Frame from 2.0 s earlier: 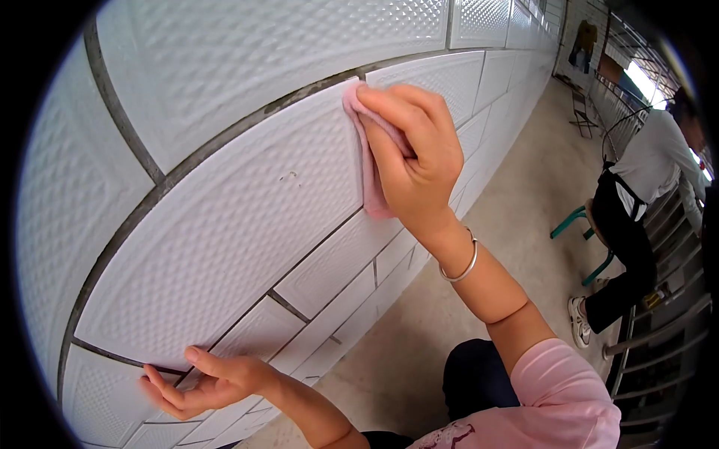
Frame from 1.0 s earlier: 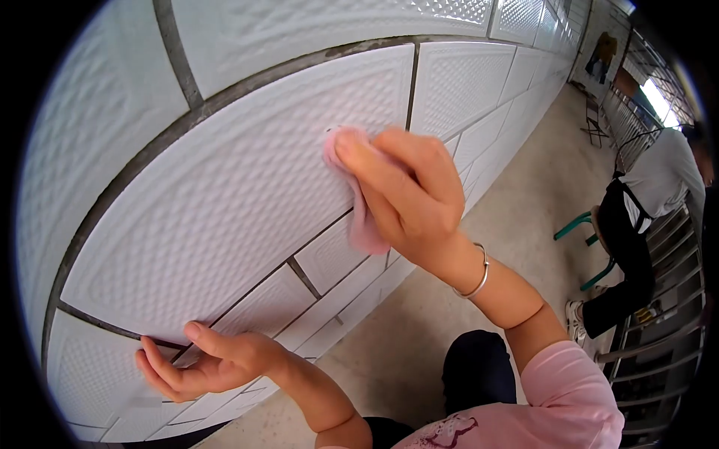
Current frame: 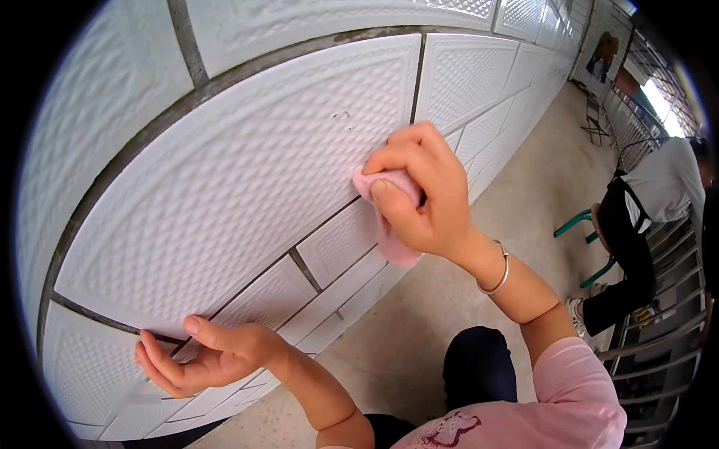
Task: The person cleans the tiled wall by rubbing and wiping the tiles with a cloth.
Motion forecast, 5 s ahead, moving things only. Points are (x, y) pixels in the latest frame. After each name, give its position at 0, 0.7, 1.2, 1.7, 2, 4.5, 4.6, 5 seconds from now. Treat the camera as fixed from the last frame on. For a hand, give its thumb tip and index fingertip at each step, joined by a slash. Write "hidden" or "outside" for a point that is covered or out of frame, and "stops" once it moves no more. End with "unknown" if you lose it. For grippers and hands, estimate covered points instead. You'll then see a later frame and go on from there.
pink cleaning cloth: (391, 208) (383, 190) (387, 189) (385, 191) (389, 191) (422, 193) (373, 186) (371, 252)
left hand: (179, 318)/(139, 332) (184, 321)/(144, 333) (181, 321)/(143, 332) (180, 323)/(143, 331) (180, 323)/(140, 334) (159, 318)/(135, 325) (162, 331)/(135, 340) (171, 367)/(144, 349)
right hand: (377, 171)/(377, 166) (360, 130)/(387, 140) (366, 129)/(390, 144) (361, 129)/(391, 146) (366, 127)/(392, 143) (320, 193)/(326, 197) (302, 155)/(306, 146) (364, 242)/(365, 228)

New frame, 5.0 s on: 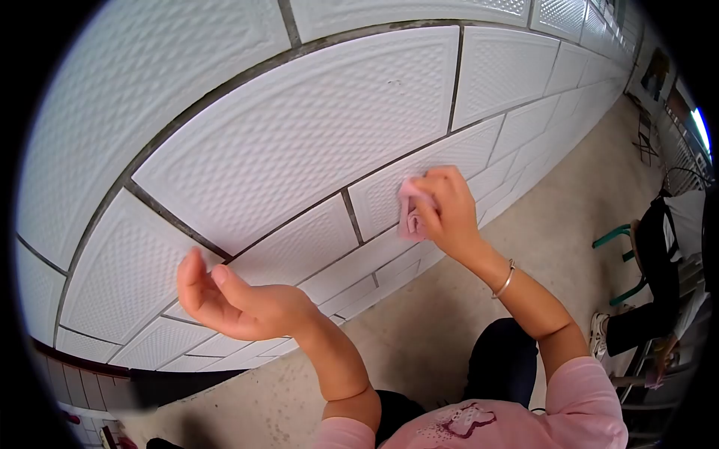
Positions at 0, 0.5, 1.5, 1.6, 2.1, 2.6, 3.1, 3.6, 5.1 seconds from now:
pink cleaning cloth: (412, 209) (314, 190) (328, 147) (344, 137) (370, 110) (351, 127) (354, 115) (361, 98) (344, 108)
left hand: (216, 268)/(195, 248) (311, 205)/(293, 164) (340, 125)/(368, 103) (356, 111)/(389, 92) (380, 97)/(413, 79) (359, 105)/(396, 88) (354, 105)/(401, 86) (372, 90)/(399, 82) (352, 98)/(388, 85)
right hand: (407, 200)/(410, 185) (449, 157)/(444, 146) (450, 143)/(451, 143) stops

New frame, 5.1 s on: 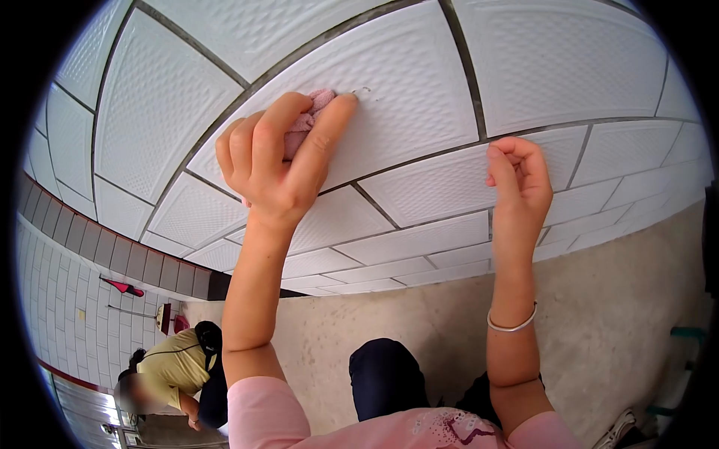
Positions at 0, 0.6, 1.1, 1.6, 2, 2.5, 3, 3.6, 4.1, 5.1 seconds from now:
pink cleaning cloth: (300, 128) (302, 124) (306, 121) (300, 127) (299, 124) (386, 175) (387, 196) (401, 221) (400, 224) (418, 316)
left hand: (326, 109)/(348, 97) (326, 104)/(349, 93) (327, 103)/(354, 92) (327, 105)/(350, 96) (328, 100)/(346, 92) (405, 173)/(435, 151) (397, 194)/(414, 176) (335, 233)/(347, 173) (354, 216)/(383, 212) (349, 211)/(376, 216)

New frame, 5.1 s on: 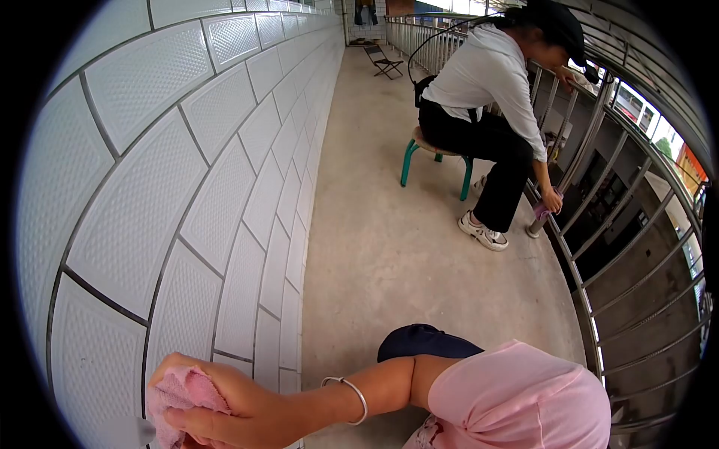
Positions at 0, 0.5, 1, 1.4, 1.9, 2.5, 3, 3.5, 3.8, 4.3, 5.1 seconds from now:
pink cleaning cloth: (188, 402) (177, 412) (163, 404) (122, 343) (80, 321) (123, 367) (103, 354) (139, 345) (147, 352) (153, 350) (154, 351)
left hand: (160, 432)/(169, 417) (153, 445)/(171, 443) (165, 420)/(154, 410) outside outside outside (159, 436)/(155, 439) (118, 399)/(108, 402) (92, 360)/(70, 372) (89, 361)/(71, 377) (84, 369)/(75, 382)
right hand: (172, 412)/(181, 411) (165, 416)/(168, 414) (164, 416)/(148, 394) (114, 336)/(95, 310) (93, 319)/(65, 323) (130, 362)/(106, 371) (120, 347)/(89, 356) (148, 344)/(122, 339) (153, 352)/(131, 341) (156, 353)/(135, 342) (159, 353)/(135, 342)

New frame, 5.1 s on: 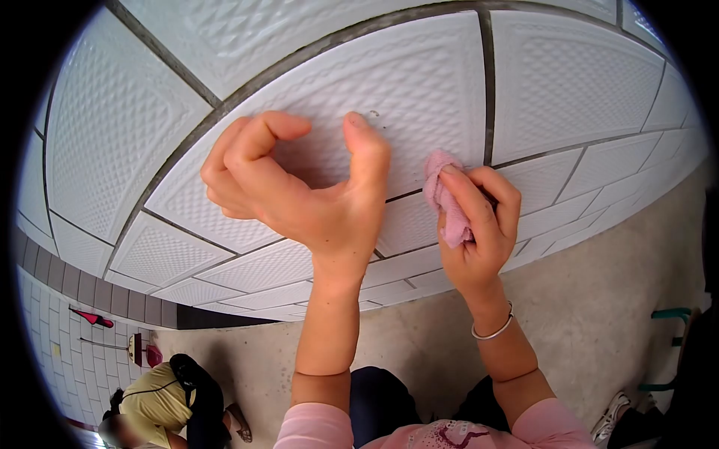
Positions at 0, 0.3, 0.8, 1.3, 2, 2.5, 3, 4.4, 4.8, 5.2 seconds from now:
left hand: (333, 120)/(296, 125) (330, 118)/(296, 130) (328, 123)/(301, 119) (320, 149)/(344, 117) (309, 143)/(341, 119) (314, 143)/(346, 117) (316, 136)/(348, 114) (337, 146)/(374, 128) (334, 145)/(373, 127) (331, 147)/(373, 130)
right hand: (444, 198)/(444, 171) (443, 199)/(444, 172) (445, 195)/(445, 172) (442, 190)/(445, 171) (442, 192)/(447, 173) (444, 190)/(448, 171) (444, 190)/(449, 173) (452, 195)/(449, 172) (452, 194)/(450, 173) (461, 190)/(464, 167)

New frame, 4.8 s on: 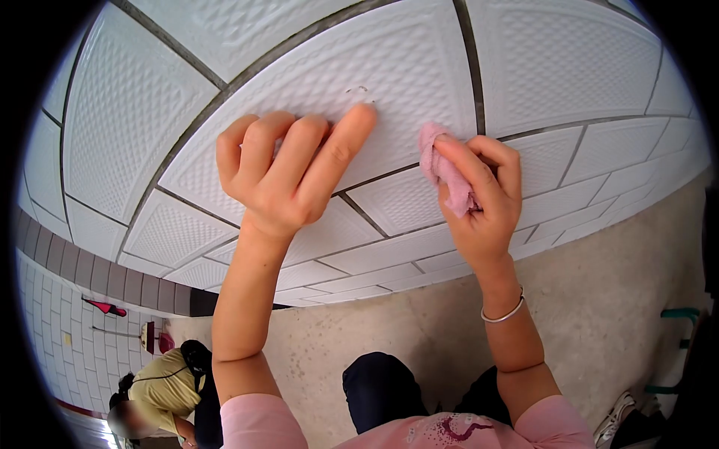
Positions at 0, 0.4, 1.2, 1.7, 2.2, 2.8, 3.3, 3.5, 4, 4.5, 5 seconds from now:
pink cleaning cloth: (447, 169) (452, 169) (321, 192) (211, 183) (487, 71) (620, 250) outside (453, 195) (457, 209) (448, 220) (400, 156)
left hand: (331, 121)/(364, 102) (328, 122)/(364, 104) (242, 240)/(241, 216) (183, 323)/(166, 302) (222, 320)/(213, 301) (356, 301)/(364, 298) (413, 296)/(422, 299) (404, 290)/(411, 292) (385, 267)/(377, 241) (414, 271)/(404, 222) (401, 255)/(405, 233)
right hand: (449, 169)/(442, 145) (458, 165)/(456, 139) (300, 202)/(267, 170) (160, 217)/(128, 188) (482, 51)/outside (630, 212)/(626, 226) (418, 105)/(406, 46) (420, 189)/(401, 168) (422, 214)/(409, 184) (471, 220)/(462, 170) (395, 129)/(366, 117)

